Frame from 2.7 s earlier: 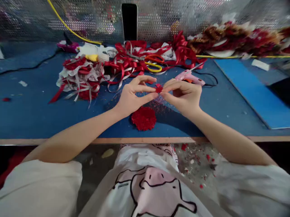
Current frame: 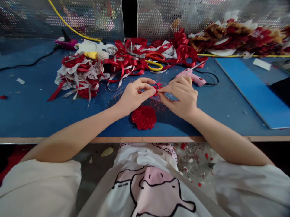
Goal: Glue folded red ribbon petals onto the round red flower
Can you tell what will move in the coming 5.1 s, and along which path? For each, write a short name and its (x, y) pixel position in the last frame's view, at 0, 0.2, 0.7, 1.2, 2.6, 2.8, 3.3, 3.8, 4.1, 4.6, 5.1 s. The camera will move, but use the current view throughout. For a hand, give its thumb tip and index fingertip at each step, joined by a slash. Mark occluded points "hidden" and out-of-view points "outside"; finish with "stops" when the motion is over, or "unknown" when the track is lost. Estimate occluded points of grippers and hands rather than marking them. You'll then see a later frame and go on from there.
red ribbon petal: (156, 90) (157, 89) (156, 91) (156, 91) (157, 90) (156, 90) (156, 90) (160, 89) (163, 84) (162, 85) (155, 90)
left hand: (156, 91)/(155, 94) (154, 88)/(156, 91) (154, 93)/(154, 94) (155, 92)/(156, 94) (157, 92)/(155, 93) (155, 91)/(155, 94) (154, 91)/(153, 93) (151, 103)/(154, 101) (148, 112)/(147, 111) (153, 95)/(151, 95) (158, 89)/(153, 95)
right hand: (159, 94)/(156, 93) (162, 92)/(160, 93) (159, 93)/(158, 94) (159, 91)/(158, 91) (160, 92)/(157, 92) (159, 92)/(157, 92) (159, 90)/(156, 90) (162, 89)/(161, 90) (163, 83)/(164, 85) (163, 83)/(163, 87) (158, 92)/(155, 92)

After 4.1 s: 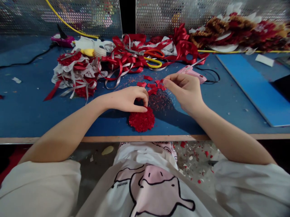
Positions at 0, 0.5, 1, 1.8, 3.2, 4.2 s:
red ribbon petal: (162, 81) (160, 82) (154, 88) (155, 89) (156, 91) (151, 91)
left hand: (146, 111)/(145, 109) (152, 93)/(150, 93) (157, 87)/(151, 93) (152, 90)/(154, 93) (158, 94)/(154, 82) (151, 93)/(148, 81)
right hand: (162, 81)/(163, 83) (162, 80)/(161, 85) (156, 90)/(154, 90) (160, 90)/(159, 91) (157, 92)/(157, 93) (185, 79)/(198, 78)

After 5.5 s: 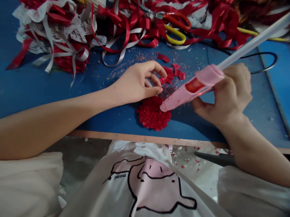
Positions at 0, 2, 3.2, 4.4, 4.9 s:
round red ribbon flower: (154, 113) (154, 113) (161, 110) (160, 105) (159, 104)
pink hot glue gun: (197, 86) (206, 63) stops
red ribbon petal: (163, 89) (164, 79) (192, 75) (166, 101) hidden
left hand: (161, 92)/(164, 80) (162, 85)/(162, 73) (148, 113)/(158, 99) (151, 96)/(163, 86) (151, 96)/(163, 86)
right hand: (189, 92)/(199, 74) (197, 74)/(207, 70) (195, 75)/(197, 73) (176, 115)/(171, 119) (176, 115)/(168, 116)

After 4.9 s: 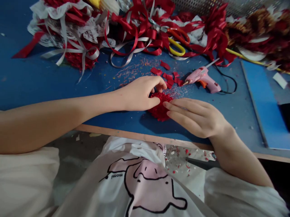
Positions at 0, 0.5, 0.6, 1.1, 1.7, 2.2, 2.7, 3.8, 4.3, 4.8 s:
round red ribbon flower: (160, 106) (162, 107) (162, 107) (147, 114) stops
pink hot glue gun: (201, 77) (201, 77) (201, 77) (201, 77) (201, 77) (201, 75) (192, 77) (197, 77) (212, 85) (224, 68)
red ribbon petal: hidden hidden hidden (150, 89) (152, 89) (166, 97) (167, 99) stops
left hand: (153, 99)/(164, 91) (153, 99)/(164, 91) (153, 99)/(165, 91) (155, 73)/(161, 72) (148, 88)/(150, 88) (161, 94)/(164, 95) (151, 93)/(160, 100) (152, 96)/(159, 100) stops
right hand: (174, 117)/(168, 118) (175, 112)/(171, 118) (174, 112)/(170, 117) (185, 104)/(175, 103) (212, 81)/(206, 79) (200, 83)/(206, 84) (189, 90)/(194, 82) (194, 88)/(197, 72) (206, 89)/(212, 74) (203, 81)/(214, 68)

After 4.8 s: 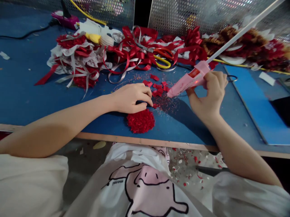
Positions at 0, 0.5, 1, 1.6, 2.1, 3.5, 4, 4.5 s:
pink hot glue gun: (191, 78) (193, 76) (185, 84) stops
right hand: (186, 88)/(193, 77) (187, 86)/(193, 73) (188, 86)/(196, 73) (165, 103)/(161, 104) (171, 98)/(169, 100) (177, 95)/(173, 94) (176, 94)/(176, 95) (179, 94)/(180, 94)

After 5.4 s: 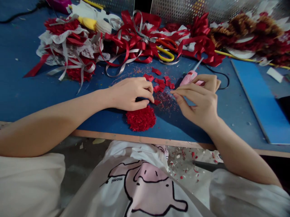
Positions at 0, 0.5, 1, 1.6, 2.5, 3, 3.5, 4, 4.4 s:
left hand: (147, 100)/(152, 104) (147, 100)/(153, 104) (149, 98)/(152, 103) (151, 96)/(152, 101) stops
right hand: (174, 96)/(170, 94) (164, 101)/(162, 102) (174, 98)/(172, 100) (187, 92)/(180, 92) (193, 84)/(187, 78) (186, 91)/(192, 88) (193, 104)/(193, 103) (191, 97)/(195, 101) (195, 104)/(196, 104)

